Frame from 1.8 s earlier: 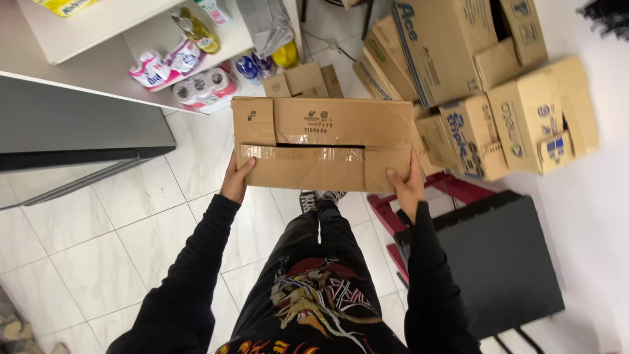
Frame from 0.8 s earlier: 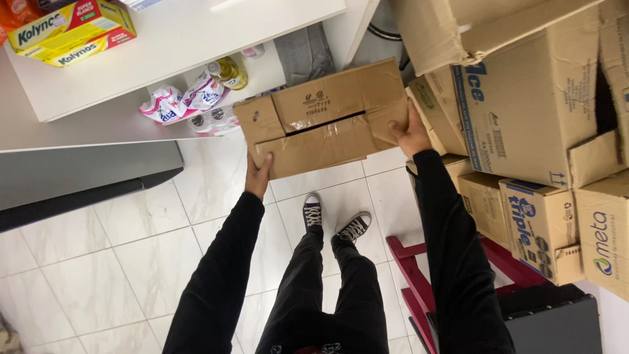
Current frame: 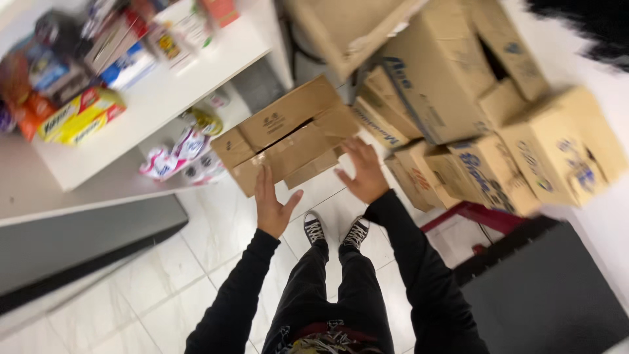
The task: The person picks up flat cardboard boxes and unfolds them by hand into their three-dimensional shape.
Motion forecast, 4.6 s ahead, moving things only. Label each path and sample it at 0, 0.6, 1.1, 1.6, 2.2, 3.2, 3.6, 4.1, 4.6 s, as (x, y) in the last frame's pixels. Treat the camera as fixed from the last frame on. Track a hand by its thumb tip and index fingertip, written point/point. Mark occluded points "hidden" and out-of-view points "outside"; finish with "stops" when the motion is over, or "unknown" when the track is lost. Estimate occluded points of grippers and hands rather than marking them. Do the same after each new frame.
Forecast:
left hand: (303, 192)/(268, 165) (488, 320)/(499, 273) outside outside outside (531, 313)/(532, 312) (558, 336)/(546, 320) outside/(595, 348) outside
right hand: (335, 171)/(341, 145) (532, 329)/(559, 310) outside outside outside outside outside outside outside

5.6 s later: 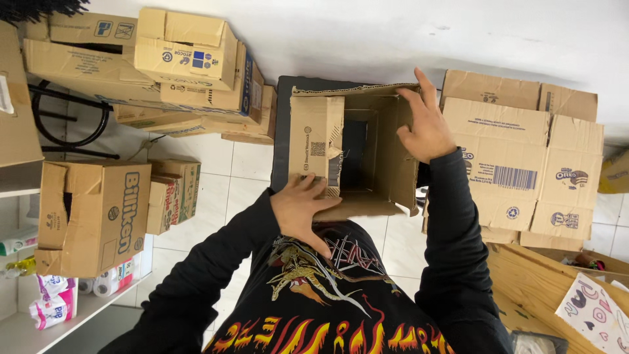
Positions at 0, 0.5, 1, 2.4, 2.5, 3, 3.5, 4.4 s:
Juleriaque cardboard box: (354, 149) (340, 145) (343, 145) (337, 154) (331, 158) (326, 166) (355, 134) (344, 152)
left hand: (329, 258)/(340, 197) (328, 160)/(324, 134) (341, 132)/(306, 96) (308, 122)/(303, 112) (306, 123)/(302, 113) (322, 148)/(293, 99) (254, 139)/(273, 128) (332, 171)/(320, 138)
right hand: (405, 128)/(396, 91) (398, 113)/(421, 81) (364, 98)/(366, 94) (326, 127)/(360, 93) (320, 129)/(355, 91) (368, 149)/(398, 141) (425, 171)/(425, 142) (371, 163)/(386, 135)

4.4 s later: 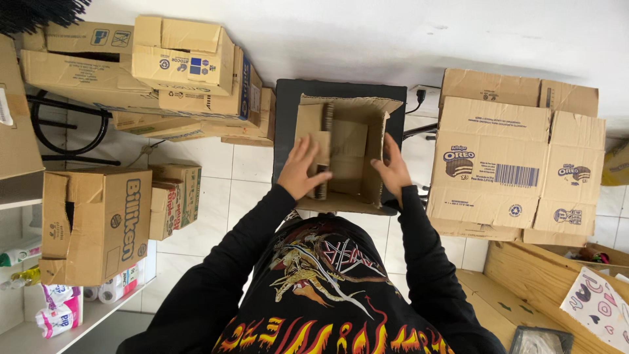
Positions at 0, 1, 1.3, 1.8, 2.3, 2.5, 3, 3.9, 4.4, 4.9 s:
Juleriaque cardboard box: (344, 152) (330, 156) (327, 157) (332, 161) (334, 160) (335, 160) (335, 157) (177, 63) (174, 47) (180, 50)
left hand: (332, 172)/(320, 139) (329, 155)/(304, 121) (325, 139)/(301, 114) (315, 146)/(307, 131) (311, 144)/(302, 128) (327, 163)/(318, 136) (315, 159)/(294, 132) (107, 72)/(60, 37) (102, 33)/(84, 11) (105, 30)/(86, 4)
right hand: (372, 162)/(386, 133) (354, 135)/(351, 94) (340, 128)/(335, 124) (347, 143)/(343, 130) (345, 153)/(342, 136) (346, 163)/(343, 141) (357, 165)/(377, 145) (165, 85)/(198, 35) (163, 50)/(192, 11) (176, 51)/(194, 6)

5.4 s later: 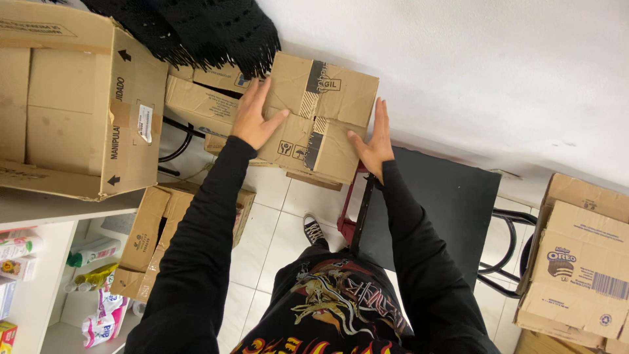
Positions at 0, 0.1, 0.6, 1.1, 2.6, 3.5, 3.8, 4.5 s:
Oreo cardboard box: (584, 270) (584, 270) (584, 270) (584, 270) (533, 254) (429, 265) (415, 270) (434, 249)
left hand: (288, 110)/(270, 76) (284, 117)/(263, 84) (298, 159)/(278, 113) (332, 181)/(319, 144) (522, 242)/(494, 226) (356, 263)/(351, 251) (357, 259)/(352, 265) (382, 215)/(382, 228)
right hand: (349, 132)/(378, 96) (356, 137)/(385, 103) (340, 160)/(367, 119) (381, 191)/(409, 155) outside (581, 287)/(579, 287) (566, 275)/(557, 272) (554, 278)/(549, 250)

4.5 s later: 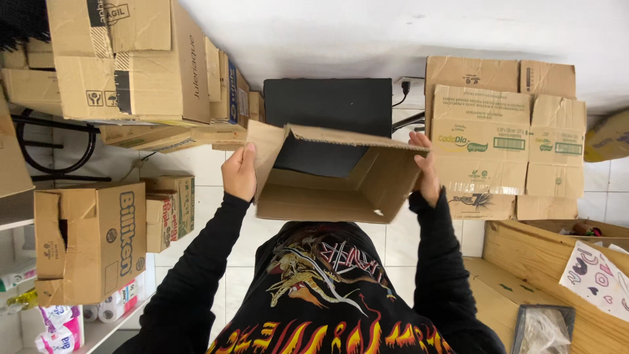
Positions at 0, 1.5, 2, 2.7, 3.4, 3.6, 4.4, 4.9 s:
Oreo cardboard box: (334, 172) (342, 152) (341, 154) (336, 153) (339, 154) (336, 155) (341, 144) (342, 144)
left hand: (250, 149)/(257, 163) (322, 143)/(277, 117) (288, 144)/(277, 122) (278, 139)/(277, 149) (302, 144)/(263, 123) (288, 132)/(267, 123) (297, 158)/(273, 141) (301, 177)/(282, 138)
right hand: (416, 158)/(416, 133) (382, 122)/(395, 108) (382, 135)/(377, 131) (365, 148)/(380, 130) (371, 127)/(392, 118) (399, 129)/(401, 124) (404, 142)/(403, 133) (380, 123)/(383, 106)

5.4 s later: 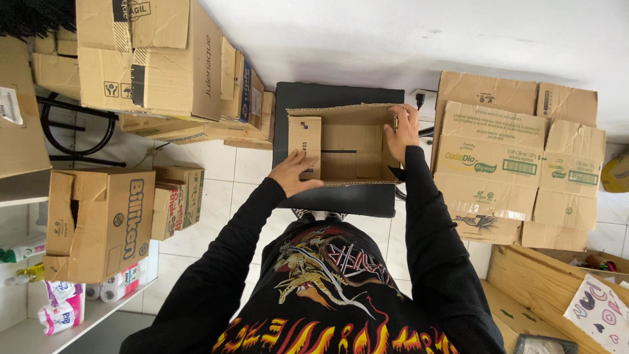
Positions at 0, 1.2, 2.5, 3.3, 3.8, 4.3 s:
Oreo cardboard box: (346, 146) (337, 153) (339, 155) (338, 154) (341, 157) (321, 164)
left hand: (324, 185)/(317, 160) (322, 144)/(289, 119) (280, 141)/(272, 125) (295, 131)/(282, 124) (311, 162)/(286, 141) (286, 184)/(257, 167)
right hand: (385, 126)/(390, 109) (363, 142)/(360, 129) (366, 152)/(357, 136) (336, 168)/(332, 147) (373, 163)/(394, 147) (354, 170)/(373, 146)

